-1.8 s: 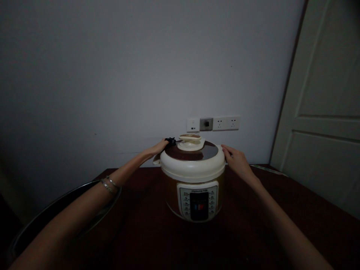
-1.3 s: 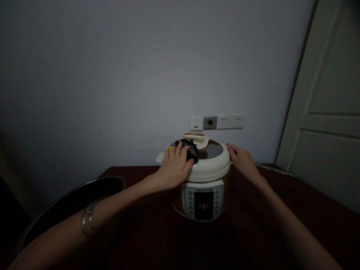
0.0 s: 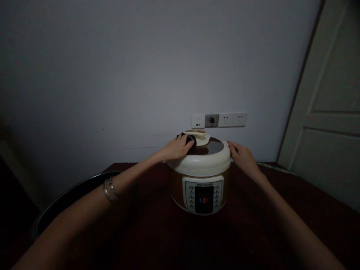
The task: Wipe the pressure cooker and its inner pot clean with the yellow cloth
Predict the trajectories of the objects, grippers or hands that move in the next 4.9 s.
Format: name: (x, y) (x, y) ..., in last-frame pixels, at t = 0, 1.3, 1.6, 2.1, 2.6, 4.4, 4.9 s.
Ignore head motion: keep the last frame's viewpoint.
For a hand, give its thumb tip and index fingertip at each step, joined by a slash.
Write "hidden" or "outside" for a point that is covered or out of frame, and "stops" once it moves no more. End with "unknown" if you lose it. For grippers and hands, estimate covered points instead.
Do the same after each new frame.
yellow and black cloth: (188, 140) (177, 142) (202, 157) (173, 143) (217, 150) hidden hidden
left hand: (193, 142)/(193, 139) (179, 147)/(180, 141) (205, 175)/(207, 153) (170, 145)/(172, 139) (226, 161)/(222, 143) unknown

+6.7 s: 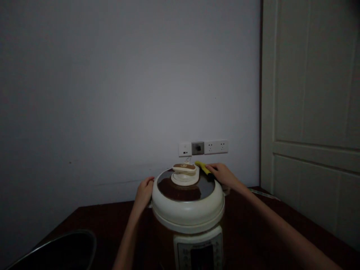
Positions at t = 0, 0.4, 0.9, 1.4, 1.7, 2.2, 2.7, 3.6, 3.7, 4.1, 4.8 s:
yellow and black cloth: (205, 170) (194, 163) (200, 174) (197, 168) (195, 165) (196, 165) (195, 163) (196, 163) (197, 164) (201, 178) (198, 179)
right hand: (205, 166)/(204, 173) (190, 161)/(191, 168) (193, 173)/(188, 173) unknown

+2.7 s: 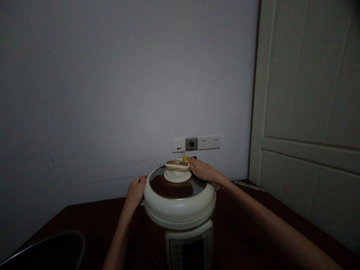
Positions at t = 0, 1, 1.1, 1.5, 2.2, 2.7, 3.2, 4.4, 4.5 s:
yellow and black cloth: (188, 160) (189, 159) (190, 160) (194, 175) (190, 176) (174, 177) (181, 176) (193, 181) (190, 183)
left hand: (145, 177)/(152, 178) (146, 177)/(152, 178) (146, 177)/(153, 178) (146, 177)/(152, 177) (146, 178)/(153, 178) (146, 178)/(152, 177) (146, 177)/(152, 178) (141, 177)/(143, 170) (149, 179)/(151, 167)
right hand: (186, 164)/(182, 163) (190, 159)/(188, 165) (190, 161)/(188, 164) (187, 182)/(181, 173) (185, 190)/(179, 180) (161, 186)/(164, 185) (173, 183)/(174, 186) (194, 179)/(190, 187) (193, 185)/(186, 188)

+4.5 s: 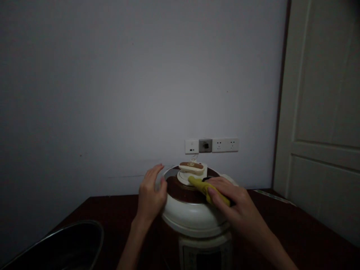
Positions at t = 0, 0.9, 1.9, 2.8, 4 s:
yellow and black cloth: (207, 188) (173, 146) (173, 166) (169, 169) (191, 165)
left hand: (163, 179)/(165, 167) (173, 141)/(172, 135) (175, 166)/(175, 168) (165, 162)/(165, 166) (192, 163)/(198, 159)
right hand: (210, 190)/(202, 193) (238, 165)/(233, 162) (224, 168)/(219, 169) stops

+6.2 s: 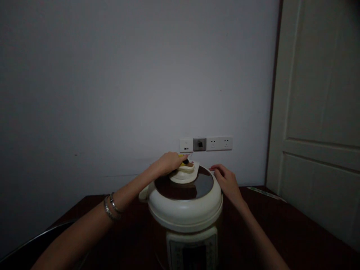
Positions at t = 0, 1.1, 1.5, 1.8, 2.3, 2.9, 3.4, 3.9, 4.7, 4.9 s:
yellow and black cloth: (183, 160) (191, 143) (189, 136) (173, 160) (179, 165) (173, 162) (186, 168) (180, 160) (177, 157) (187, 160)
left hand: (185, 161)/(185, 158) (188, 126)/(196, 137) (160, 144)/(161, 146) (151, 166)/(154, 168) (159, 169)/(161, 168) stops
right hand: (216, 170)/(210, 170) (191, 140)/(193, 136) (193, 132)/(196, 128) (174, 162)/(171, 154) (187, 174)/(172, 162) (172, 169)/(167, 163) (195, 182)/(174, 169) (177, 166)/(172, 161) (174, 164)/(170, 163) (183, 167)/(177, 158)

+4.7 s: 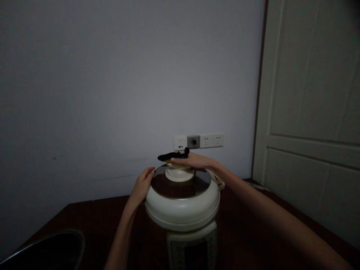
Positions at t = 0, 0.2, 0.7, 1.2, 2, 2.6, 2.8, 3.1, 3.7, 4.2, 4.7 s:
yellow and black cloth: (174, 156) (185, 158) (171, 165) (183, 165) (177, 157) (177, 165) (166, 165) (175, 157) (174, 164) (175, 155) (189, 155)
right hand: (172, 163)/(166, 162) (181, 165)/(173, 157) (169, 180)/(162, 170) (182, 174)/(173, 163) (175, 154)/(171, 160) (173, 180)/(164, 172) (166, 170)/(161, 167) (173, 155)/(170, 161) (170, 177)/(162, 172) (172, 149)/(172, 156) (186, 148)/(187, 152)

